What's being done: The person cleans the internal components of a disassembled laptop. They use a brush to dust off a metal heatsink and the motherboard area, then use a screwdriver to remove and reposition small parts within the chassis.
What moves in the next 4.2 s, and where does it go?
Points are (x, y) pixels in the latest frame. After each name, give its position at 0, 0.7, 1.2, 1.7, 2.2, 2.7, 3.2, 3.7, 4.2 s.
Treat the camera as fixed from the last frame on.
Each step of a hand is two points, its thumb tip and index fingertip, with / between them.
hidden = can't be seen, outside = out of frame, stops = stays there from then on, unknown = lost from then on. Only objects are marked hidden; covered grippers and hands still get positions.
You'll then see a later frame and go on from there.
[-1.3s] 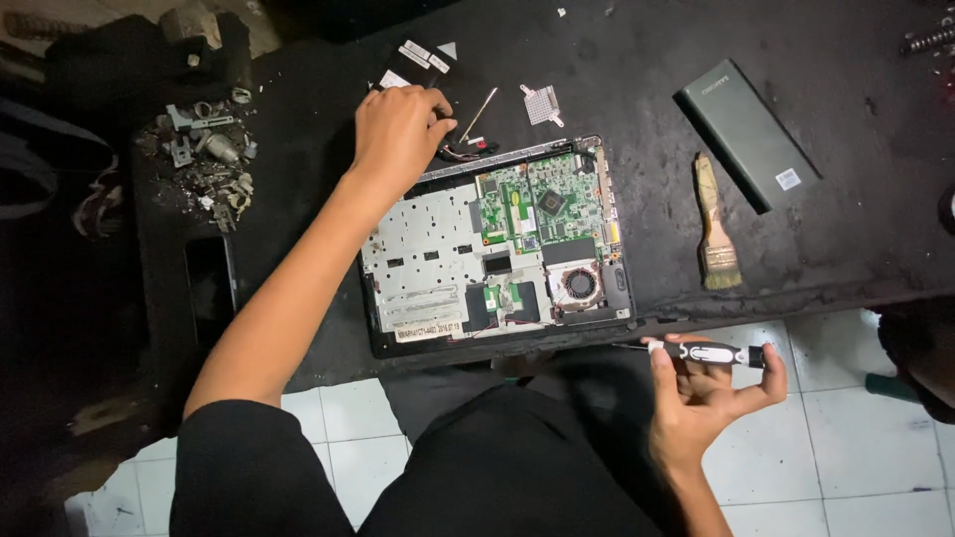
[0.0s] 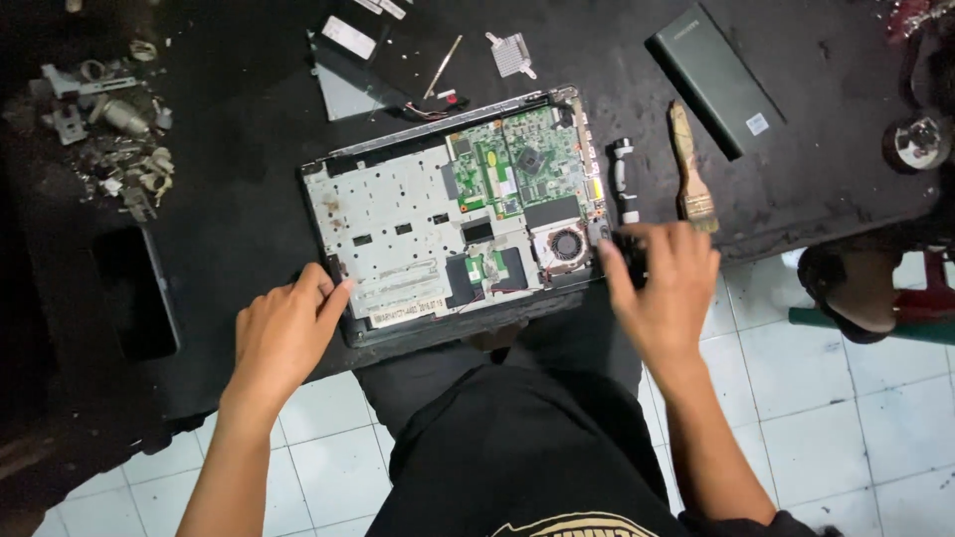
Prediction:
black L-shaped laptop speaker: (346, 306) (346, 296) (352, 296) (391, 250) (406, 240) stops
small black laptop speaker: (601, 239) (604, 242) (602, 242) (616, 253) (619, 248) (614, 243) (607, 240) stops
left hand: (348, 290)/(326, 306) (344, 290)/(321, 311) (344, 271)/(324, 297) (391, 233)/(374, 251) (530, 251)/(524, 222) (588, 263)/(588, 226) (601, 273)/(588, 227) stops
right hand: (602, 247)/(626, 234) (596, 251)/(619, 249) (597, 253)/(622, 250) (599, 248)/(615, 240) (607, 235)/(611, 227) (607, 237)/(607, 224) stops

